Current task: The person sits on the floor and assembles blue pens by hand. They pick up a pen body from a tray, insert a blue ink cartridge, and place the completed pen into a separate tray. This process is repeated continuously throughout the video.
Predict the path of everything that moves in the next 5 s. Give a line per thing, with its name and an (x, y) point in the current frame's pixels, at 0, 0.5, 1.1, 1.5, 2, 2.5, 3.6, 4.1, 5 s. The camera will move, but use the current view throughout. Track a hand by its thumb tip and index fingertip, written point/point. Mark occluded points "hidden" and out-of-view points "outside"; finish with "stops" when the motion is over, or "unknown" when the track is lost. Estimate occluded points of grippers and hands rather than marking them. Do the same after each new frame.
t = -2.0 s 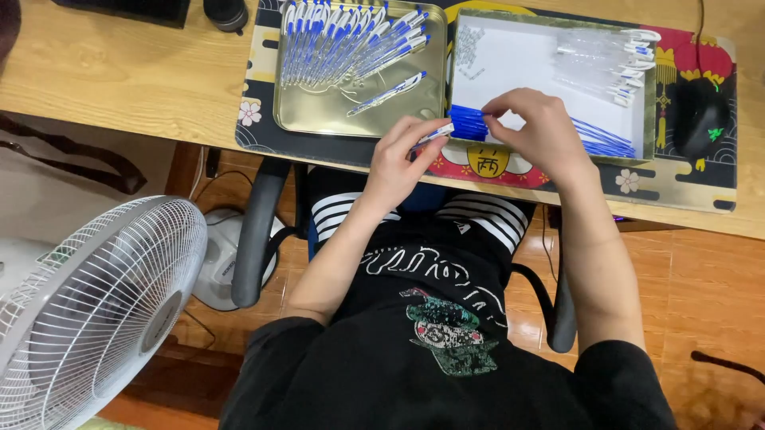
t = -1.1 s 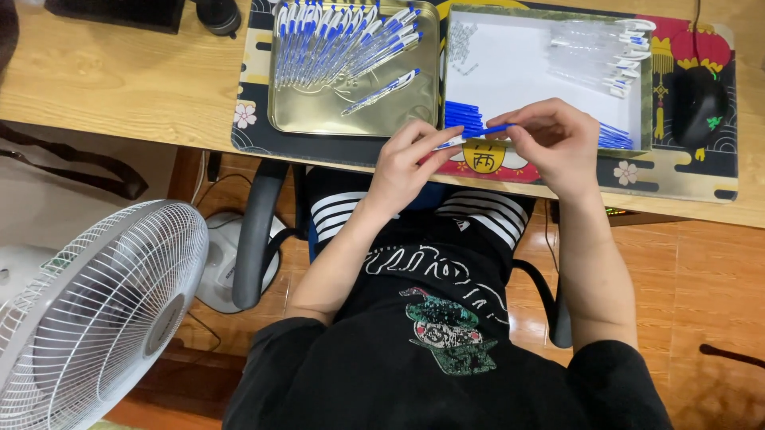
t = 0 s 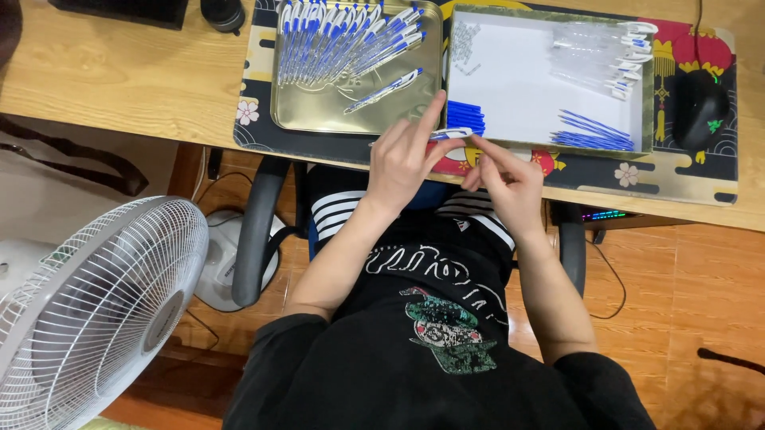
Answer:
clear pen barrel with white clip: (430, 136) (438, 146) (469, 170) (472, 164) (465, 165) hidden hidden hidden hidden
clear pen barrel with white clip: hidden hidden hidden hidden hidden hidden (443, 99) (406, 139) (447, 161)
left hand: (462, 136)/(443, 93) (472, 150)/(462, 110) (452, 177)/(452, 165) (448, 172)/(446, 161) (457, 168)/(455, 160) (388, 66)/(355, 29) (430, 124)/(429, 107) (405, 134)/(401, 133) (464, 165)/(460, 152)
right hand: (481, 157)/(469, 138) (485, 173)/(485, 146) (482, 176)/(494, 161) (569, 184)/(587, 121) (479, 172)/(491, 157) (587, 127)/(578, 124) (491, 89)/(482, 73) (508, 87)/(499, 68) (499, 162)/(492, 138)

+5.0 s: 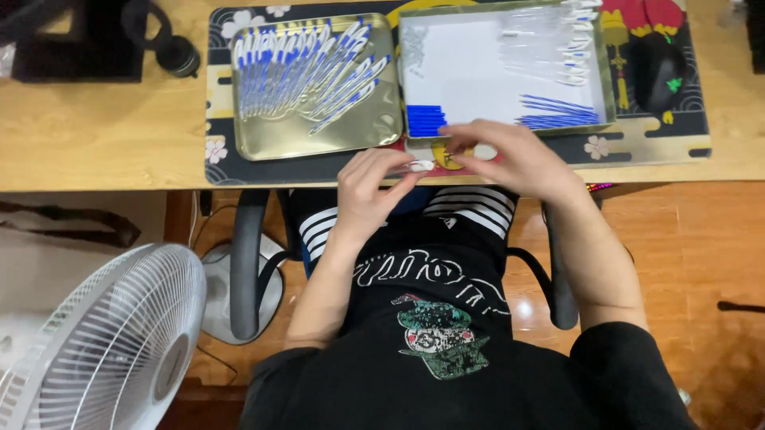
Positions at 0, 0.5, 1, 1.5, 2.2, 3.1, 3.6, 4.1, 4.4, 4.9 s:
clear pen barrel with white clip: (404, 168) (411, 163) (403, 163) (388, 161) (386, 160) (375, 160) stops
thin blue ink cartridge: hidden (550, 100) (524, 98) (500, 155) hidden hidden hidden hidden hidden hidden
short blue pen plunger: hidden hidden hidden hidden hidden (429, 101) (443, 103) (423, 86) (428, 102) (422, 150)
left hand: (422, 169)/(415, 158) (429, 168)/(421, 155) (418, 168)/(409, 156) (398, 163)/(391, 152) (391, 162)/(386, 153) (393, 161)/(380, 150) (391, 158)/(382, 147) (396, 161)/(384, 152) (388, 157)/(379, 148) (390, 161)/(381, 151)
right hand: (455, 161)/(444, 139) (567, 99)/(564, 105) (527, 107)/(513, 103) (484, 156)/(486, 149) (442, 112)/(438, 102) (439, 105)/(435, 99) (455, 107)/(447, 97) (431, 88)/(426, 85) (442, 106)/(431, 99) (442, 147)/(433, 144)

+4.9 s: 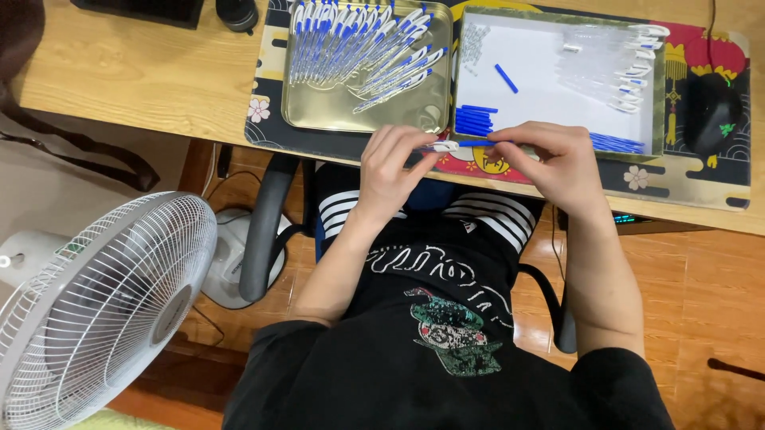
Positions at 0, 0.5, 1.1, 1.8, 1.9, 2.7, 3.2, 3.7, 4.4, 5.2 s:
clear pen barrel with white clip: (428, 147) (430, 146) (460, 144) (460, 165) (459, 167) (471, 160) (482, 178) (485, 176) (466, 160) (377, 81)
short blue pen plunger: (477, 143) (471, 146) (508, 145) hidden hidden hidden hidden hidden hidden hidden
left hand: (440, 150)/(435, 138) (443, 148)/(441, 137) (479, 149)/(478, 120) (482, 173)/(473, 158) (481, 174)/(470, 160) (459, 163)/(458, 154) (469, 173)/(470, 168) (468, 168)/(470, 160) (452, 157)/(452, 151) (373, 84)/(363, 74)
right hand: (497, 144)/(489, 140) (492, 151)/(481, 146) (530, 171)/(521, 146) (502, 177)/(508, 152) (494, 178)/(497, 158) (527, 175)/(532, 150) (495, 188)/(507, 174) (507, 185)/(519, 162) (524, 139)/(519, 103) (522, 155)/(513, 146)

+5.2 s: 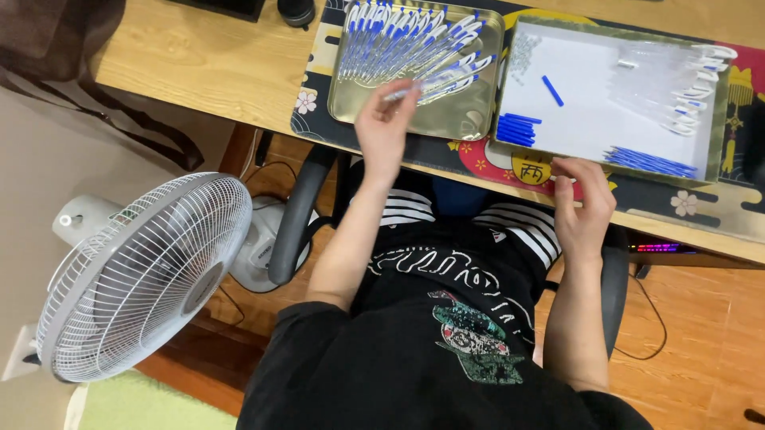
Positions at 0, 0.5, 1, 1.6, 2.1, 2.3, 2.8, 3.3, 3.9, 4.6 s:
clear pen barrel with white clip: (421, 87) (396, 43) stops
clear pen barrel with white clip: hidden hidden hidden (634, 99) (428, 122) (441, 122) (478, 149) (483, 156) (483, 149) (475, 146)
thin blue ink cartridge: hidden hidden hidden hidden hidden hidden hidden hidden (639, 151) (670, 127)
left hand: (419, 90)/(410, 80) (442, 101)/(438, 108) (452, 112)/(452, 117) (452, 113)/(453, 123) (438, 130)/(451, 126) (446, 130)/(458, 123) (475, 156)/(483, 138) (480, 163)/(487, 141) (479, 159)/(487, 139) (472, 157)/(479, 142)
right hand: (563, 171)/(553, 162) (635, 105)/(638, 95) (627, 111)/(619, 95) (627, 118)/(634, 102) (517, 87)/(515, 75) (522, 86)/(518, 78) (527, 127)/(525, 119) (518, 146)/(516, 138) (646, 154)/(637, 159) (694, 96)/(682, 83)

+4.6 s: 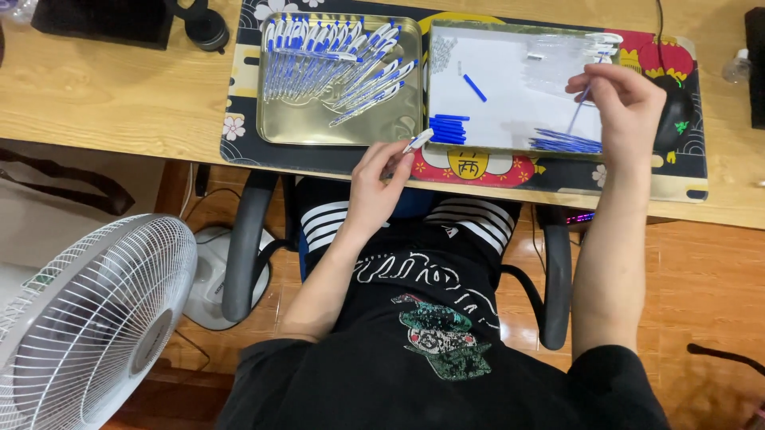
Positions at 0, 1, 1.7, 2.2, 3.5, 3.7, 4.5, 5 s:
short blue pen plunger: (475, 88) (475, 88) (482, 95) (467, 151) (466, 151) (461, 149) hidden hidden
clear pen barrel with white clip: (410, 148) (417, 159) (410, 154) (427, 170) (424, 170) (422, 168) (414, 173) (435, 176)
thin blue ink cartridge: (578, 109) (486, 114) hidden hidden hidden hidden hidden hidden
left hand: (409, 159)/(413, 145) (417, 167)/(422, 155) (411, 161)/(415, 148) (423, 173)/(430, 157) (425, 174)/(425, 150) (424, 172)/(417, 142) (421, 171)/(419, 140) (427, 178)/(434, 166)
right hand: (593, 79)/(582, 69) (451, 138)/(451, 126) (485, 104)/(486, 98) (482, 144)/(475, 143) (479, 152)/(479, 126) (480, 158)/(471, 142) (456, 182)/(451, 146) (486, 177)/(487, 148)

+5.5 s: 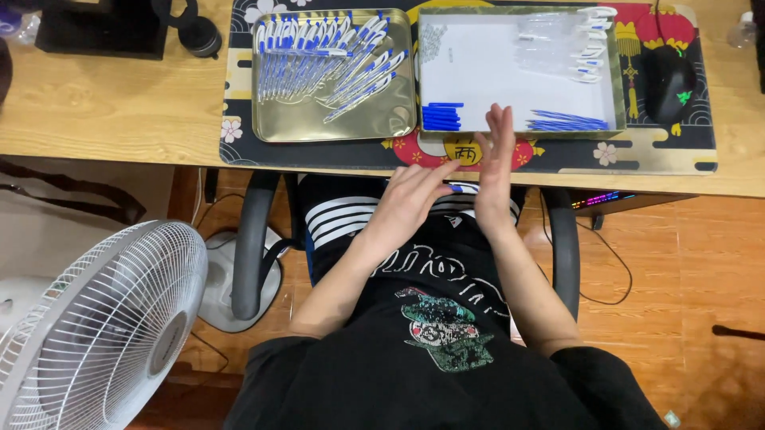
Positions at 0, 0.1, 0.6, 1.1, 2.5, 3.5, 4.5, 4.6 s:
clear pen barrel with white clip: (445, 186) (443, 175) (433, 165) (328, 79) (307, 52) stops
clear pen barrel with white clip: hidden hidden hidden hidden (388, 117) (411, 155) (416, 147) (417, 149)
left hand: (450, 190)/(459, 162) (442, 180)/(447, 167) (429, 170)/(438, 158) (354, 88)/(343, 69) (374, 123)/(372, 118) (423, 156)/(420, 146) stops
right hand: (500, 167)/(508, 108) (529, 164)/(539, 102) (529, 172)/(538, 97) (537, 139)/(538, 104) (465, 67)/(452, 54) (439, 138)/(433, 135) (565, 112)/(562, 121) (561, 110)/(561, 114)

